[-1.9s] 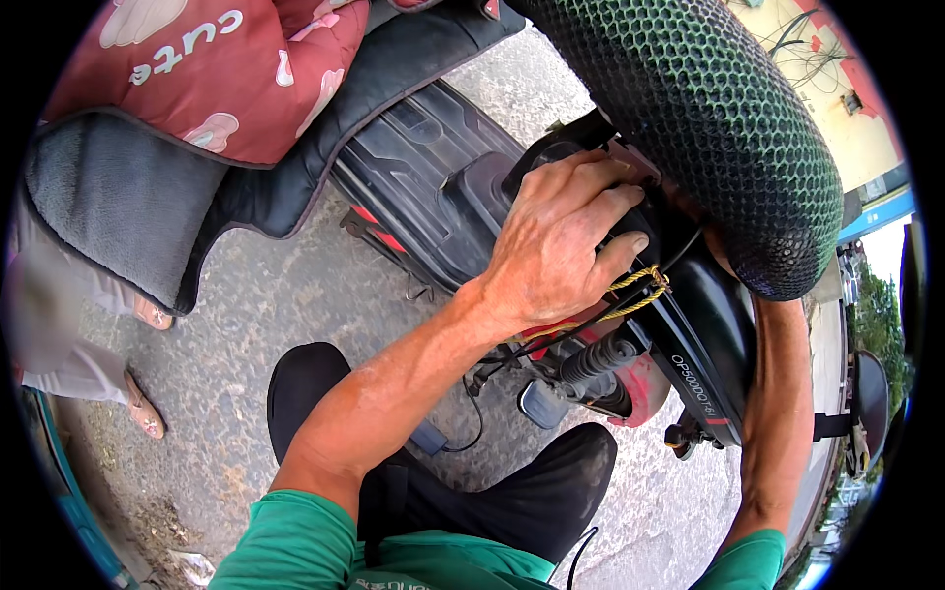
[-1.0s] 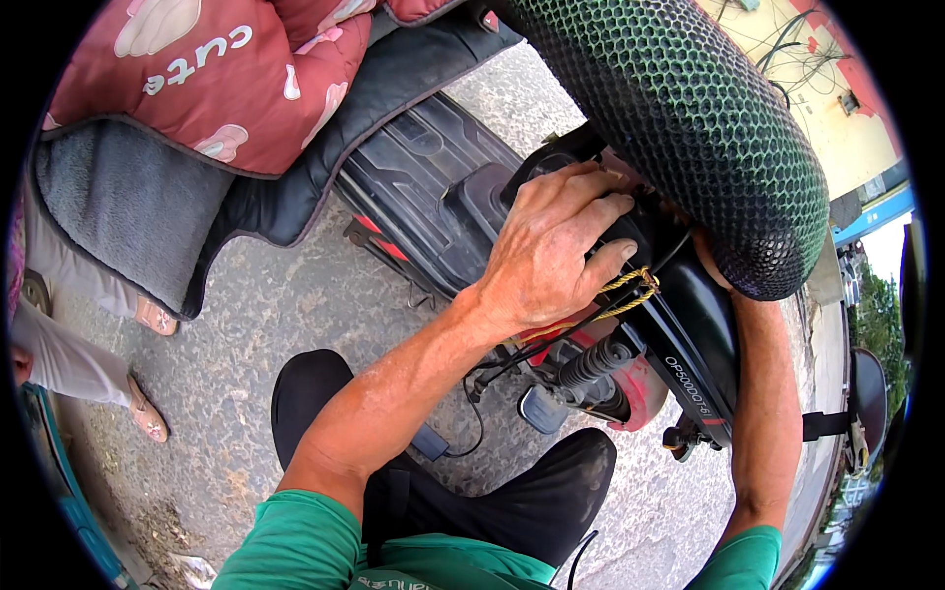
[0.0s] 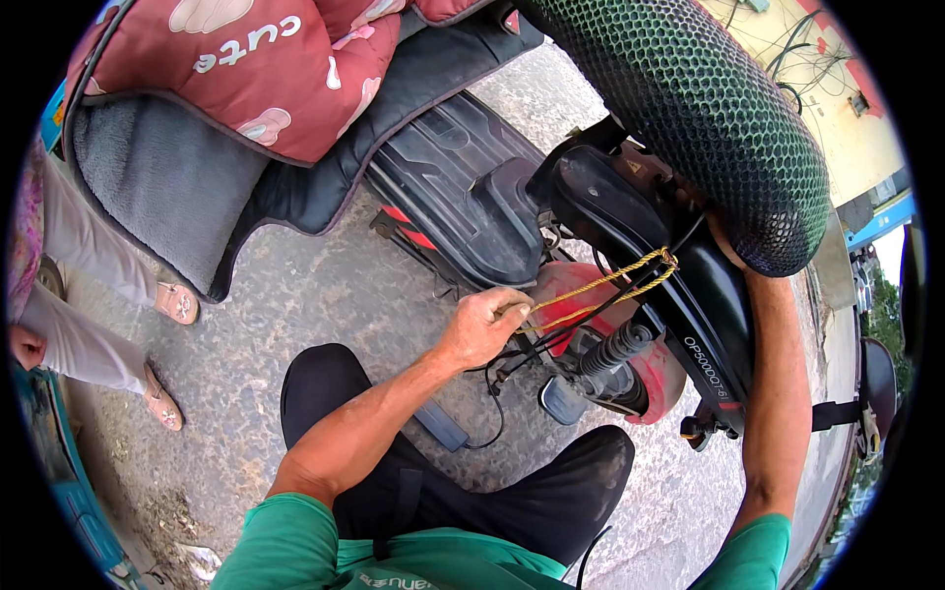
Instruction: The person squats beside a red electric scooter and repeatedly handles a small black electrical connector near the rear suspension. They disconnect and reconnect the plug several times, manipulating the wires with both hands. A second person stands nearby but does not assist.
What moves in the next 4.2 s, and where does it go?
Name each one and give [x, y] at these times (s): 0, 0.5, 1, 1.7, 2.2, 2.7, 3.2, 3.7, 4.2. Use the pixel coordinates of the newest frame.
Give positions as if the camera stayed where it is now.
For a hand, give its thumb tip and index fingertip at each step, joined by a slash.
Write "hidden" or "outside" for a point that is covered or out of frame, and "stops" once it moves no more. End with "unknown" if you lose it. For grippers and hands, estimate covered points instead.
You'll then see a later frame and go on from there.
left hand: [525, 309]/[529, 301] [523, 326]/[524, 317] [510, 324]/[508, 320] [511, 338]/[509, 332] [511, 343]/[505, 338] stops

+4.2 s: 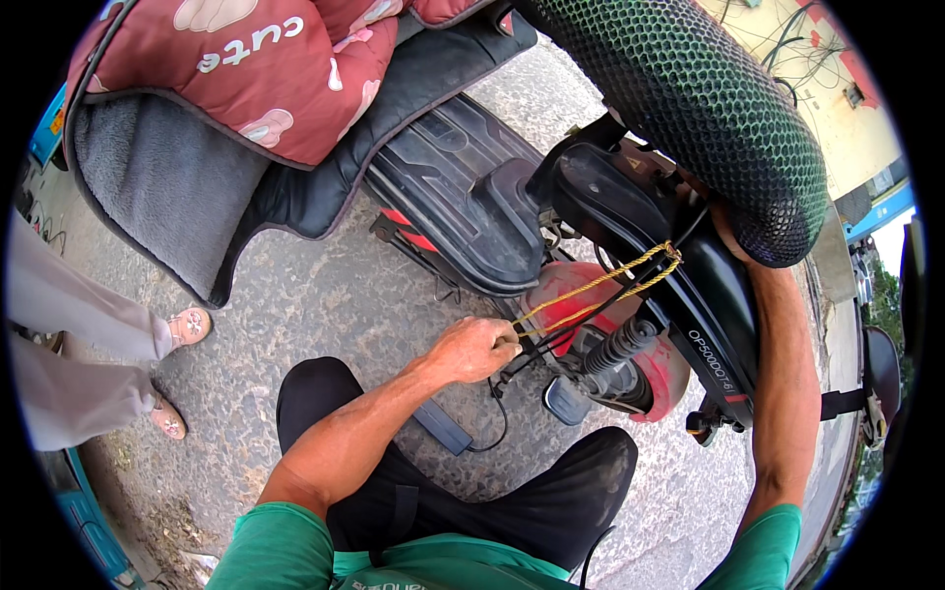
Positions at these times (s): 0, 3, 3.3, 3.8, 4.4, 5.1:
black charger cable with plug: [690, 226] hidden [715, 231] [707, 224] [691, 225] [592, 249]
yellow braided cord: [602, 288] [647, 294] [647, 294] [647, 294] [647, 294] [548, 361]
left hand: [516, 348]/[511, 343] [617, 241]/[623, 232] [608, 252]/[603, 261] [599, 257]/[601, 253] [579, 270]/[562, 272] [610, 265]/[596, 211]

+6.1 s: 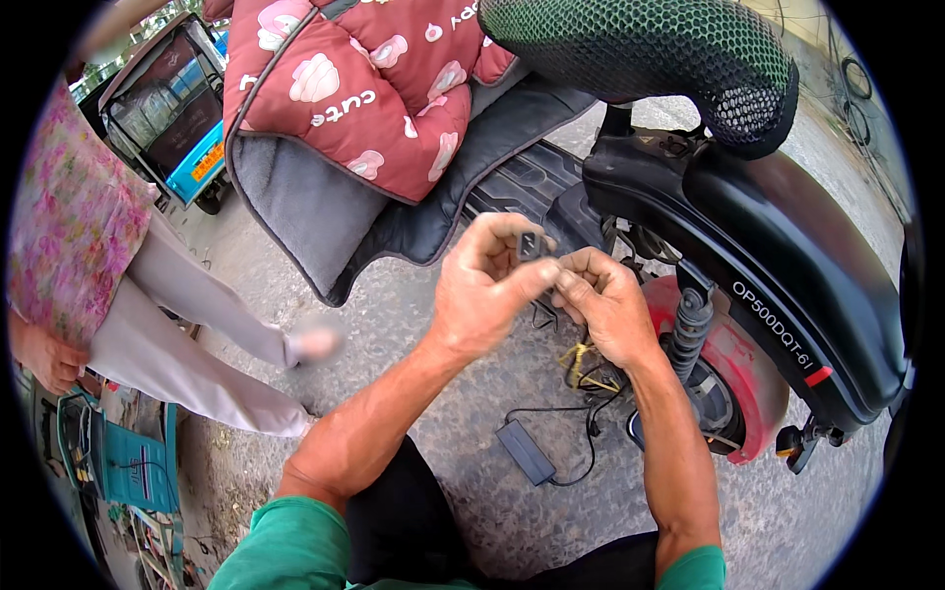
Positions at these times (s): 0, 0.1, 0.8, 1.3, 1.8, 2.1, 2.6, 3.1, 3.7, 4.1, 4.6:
black charger cable with plug: [532, 248] [516, 258] [529, 249] [531, 245] [541, 245] [598, 267] [590, 251] [592, 251] [594, 246] [582, 236] [587, 202]
left hand: [553, 264]/[536, 232] [500, 220]/[509, 226] [500, 214]/[517, 216] [499, 212]/[529, 219] [507, 208]/[503, 192] [665, 180]/[649, 137] [665, 161]/[659, 135] [672, 167]/[668, 143] [588, 186]/[581, 177] [584, 193]/[587, 202] [562, 165]/[585, 167]
right hand: [559, 275]/[552, 277] [544, 284]/[539, 284] [562, 269]/[551, 272] [562, 269]/[554, 273] [572, 258]/[564, 263] [584, 271]/[580, 281] [584, 271]/[577, 278] [588, 271]/[579, 277] [606, 251]/[596, 261] [616, 241]/[601, 251] [618, 239]/[598, 253]

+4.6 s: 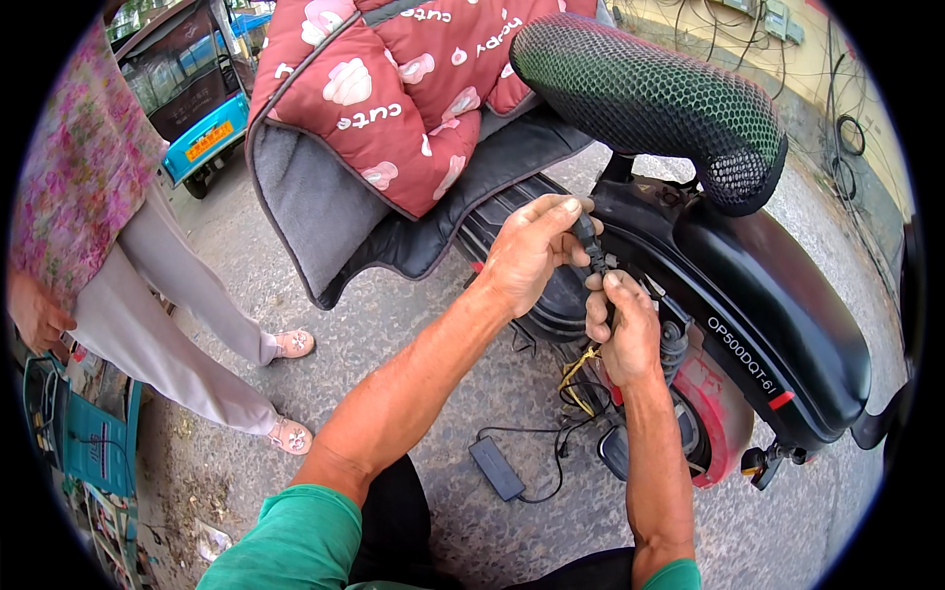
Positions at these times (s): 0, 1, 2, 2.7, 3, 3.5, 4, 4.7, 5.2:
black charger cable with plug: [588, 239] [596, 241] [619, 273] [619, 277] [618, 253] [604, 241] [604, 232] stops
left hand: [572, 204]/[590, 208] [583, 203]/[603, 206] [619, 298]/[637, 264] [619, 302]/[638, 270] [615, 262]/[632, 241] [598, 206]/[610, 207] [601, 203]/[610, 194] [611, 210]/[611, 192] [597, 199]/[599, 200]
right hand: [611, 275]/[591, 285] [609, 275]/[591, 285] [617, 274]/[598, 268] [616, 277]/[597, 273] [613, 281]/[594, 277] [612, 283]/[594, 285] [614, 277]/[595, 275] [611, 269]/[593, 262] [603, 289]/[613, 269]

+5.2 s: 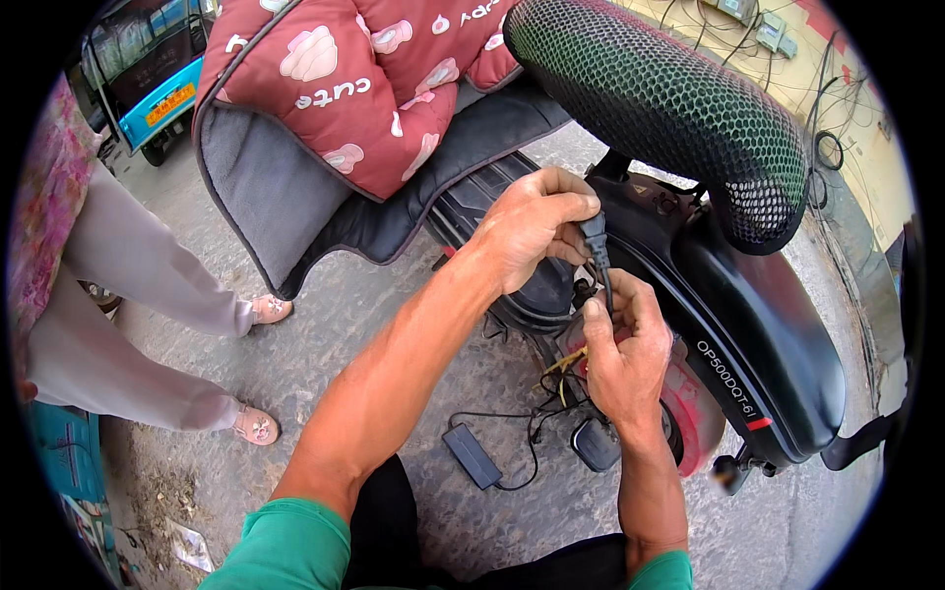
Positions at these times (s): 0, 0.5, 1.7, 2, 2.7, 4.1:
black charger cable with plug: [594, 236] [659, 227] [679, 199] [703, 211] [711, 234] [738, 270]
yellow braided cord: [564, 369] [606, 360] [628, 326] stops
left hand: [594, 202]/[594, 199] [624, 199]/[652, 206] [641, 204]/[638, 194] [657, 225]/[657, 187] [666, 227]/[659, 190] [642, 191]/[649, 183]
right hand: [595, 301]/[605, 278] [687, 243]/[695, 234] [714, 199]/[709, 190] [717, 200]/[716, 183] [707, 219]/[703, 196] [743, 234]/[746, 224]

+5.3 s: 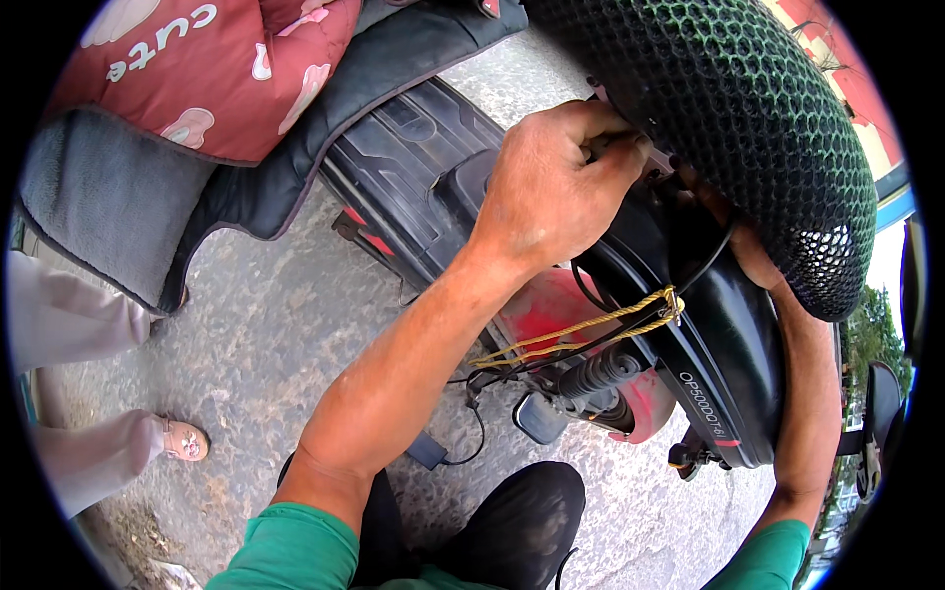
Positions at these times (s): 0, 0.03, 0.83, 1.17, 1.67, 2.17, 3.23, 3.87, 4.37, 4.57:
black charger cable with plug: [719, 243] [719, 245] [732, 249] [731, 251] [715, 251] [723, 251] [637, 244] [690, 326] [520, 351] [521, 327]
yellow braided cord: [591, 327] [591, 327] [591, 327] [591, 327] [591, 327] [591, 327] [591, 327] [552, 408] [460, 436] [453, 433]
left hand: [634, 149]/[630, 142] [633, 148]/[628, 141] [632, 142]/[629, 139] [632, 140]/[628, 142] [624, 139]/[624, 146] [591, 156]/[594, 158] [529, 228]/[542, 229] [497, 164]/[571, 210] [509, 184]/[557, 224] [525, 228]/[541, 219]
right hand: [703, 192]/[697, 177] [705, 191]/[699, 177] [710, 192]/[706, 174] [702, 191]/[699, 175] [689, 191]/[688, 177] [707, 202]/[706, 190] [663, 172]/[665, 162] [683, 357]/[710, 318] [538, 372]/[530, 328] [534, 334]/[523, 313]

